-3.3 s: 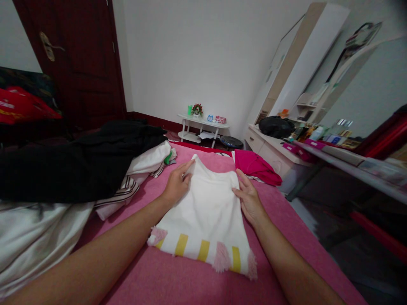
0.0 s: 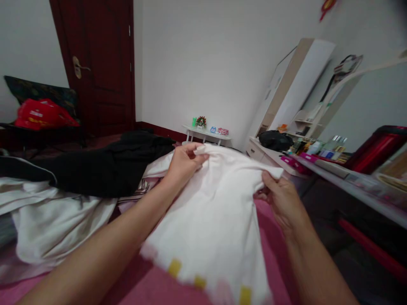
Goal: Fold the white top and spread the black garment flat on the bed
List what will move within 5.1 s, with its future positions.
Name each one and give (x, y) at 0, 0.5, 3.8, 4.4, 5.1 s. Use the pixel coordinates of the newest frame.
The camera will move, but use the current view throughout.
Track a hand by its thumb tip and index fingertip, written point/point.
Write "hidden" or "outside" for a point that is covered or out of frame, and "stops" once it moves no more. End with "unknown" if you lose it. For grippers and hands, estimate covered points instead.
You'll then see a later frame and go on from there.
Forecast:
white top with yellow lettering: (215, 216) (206, 192) (241, 170) (241, 170) (254, 174)
left hand: (213, 156)/(208, 154) (185, 199)/(188, 201) (210, 207)/(218, 208) stops
right hand: (268, 172)/(267, 168) (245, 214)/(237, 215) (263, 178)/(263, 177) (262, 177)/(263, 174) (248, 193)/(258, 191)

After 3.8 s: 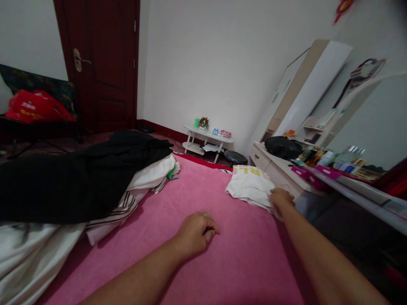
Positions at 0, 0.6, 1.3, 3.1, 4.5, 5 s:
white top with yellow lettering: (251, 186) (251, 186) (281, 208) stops
black long-sleeved garment: (83, 178) (83, 178) (83, 178) (120, 219) hidden (227, 231)
left hand: (210, 232)/(220, 234) (211, 232)/(220, 234) (210, 233)/(218, 235) outside outside (165, 293)/(191, 239)
right hand: (273, 192)/(272, 190) (272, 190)/(272, 186) (255, 209)/(267, 207) (285, 228)/(278, 221) unknown

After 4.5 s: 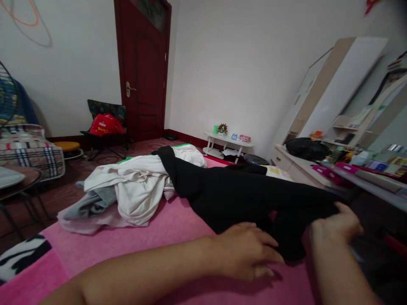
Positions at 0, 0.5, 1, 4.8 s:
black long-sleeved garment: hidden (247, 201) (247, 187) (229, 226)
left hand: (275, 276)/(285, 266) (210, 228)/(222, 206) (195, 172)/(199, 170) (214, 225)/(218, 211)

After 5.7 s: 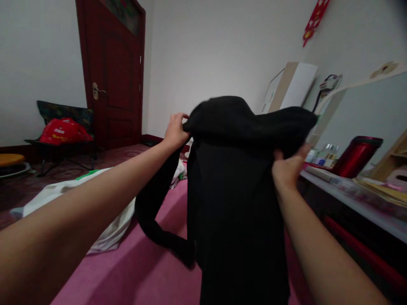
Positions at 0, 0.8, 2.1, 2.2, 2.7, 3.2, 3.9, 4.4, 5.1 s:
black long-sleeved garment: (235, 191) (212, 212) (208, 216) (210, 215) (210, 211) (211, 204) (212, 204) (214, 202) (208, 194)
left hand: (191, 136)/(186, 127) (164, 149)/(171, 149) (171, 261)/(179, 244) (171, 252)/(179, 245) (164, 239)/(172, 234) (144, 204)/(152, 203) (170, 200)/(164, 203) (180, 201)/(171, 206) (158, 214)/(153, 213)

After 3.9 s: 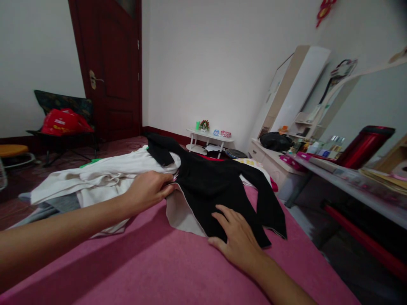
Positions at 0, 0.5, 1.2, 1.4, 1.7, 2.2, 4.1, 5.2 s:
black long-sleeved garment: (215, 191) (217, 188) (211, 181) (208, 197) (209, 195) (211, 198) (210, 222) (206, 214)
left hand: (174, 186)/(167, 189) (183, 187)/(175, 191) (163, 199)/(158, 198) (149, 207)/(157, 206) (165, 188)/(168, 186) (160, 187)/(162, 185) (182, 240)/(190, 235) (197, 171)/(200, 163)
right hand: (216, 238)/(213, 216) (209, 229)/(208, 204) (263, 222)/(249, 215) (269, 219)/(260, 219) (241, 245)/(230, 220) (248, 252)/(247, 233) (256, 267)/(244, 255) unknown

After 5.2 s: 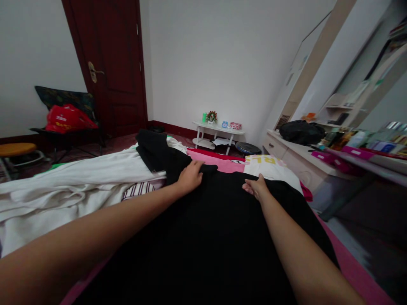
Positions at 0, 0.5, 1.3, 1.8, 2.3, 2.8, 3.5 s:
black long-sleeved garment: (213, 233) (216, 230) (212, 246) (212, 246) (220, 246) (228, 234) (205, 253)
left hand: (201, 176)/(205, 164) (202, 167)/(199, 163) (215, 183)/(209, 173) (194, 207)/(192, 191) (191, 218)/(191, 199) stops

